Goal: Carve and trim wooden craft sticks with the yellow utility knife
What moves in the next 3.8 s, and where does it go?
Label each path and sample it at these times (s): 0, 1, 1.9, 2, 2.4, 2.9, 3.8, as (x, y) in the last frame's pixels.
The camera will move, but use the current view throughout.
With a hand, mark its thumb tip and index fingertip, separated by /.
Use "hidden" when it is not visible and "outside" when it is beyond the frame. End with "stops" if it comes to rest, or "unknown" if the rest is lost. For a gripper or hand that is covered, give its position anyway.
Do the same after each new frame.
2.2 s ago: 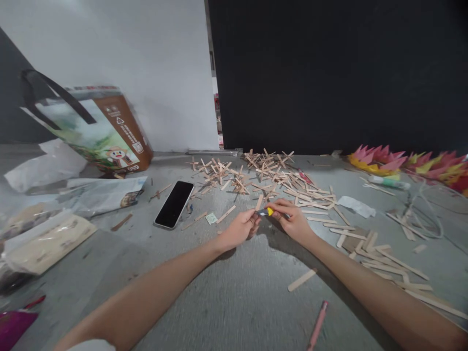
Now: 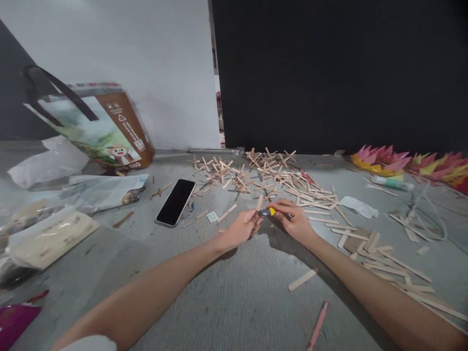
left hand: (265, 218)/(257, 225) (266, 217)/(258, 227) (260, 207)/(256, 214) (260, 207)/(259, 215) (261, 209)/(261, 219) (264, 213)/(259, 222) (263, 211)/(260, 222)

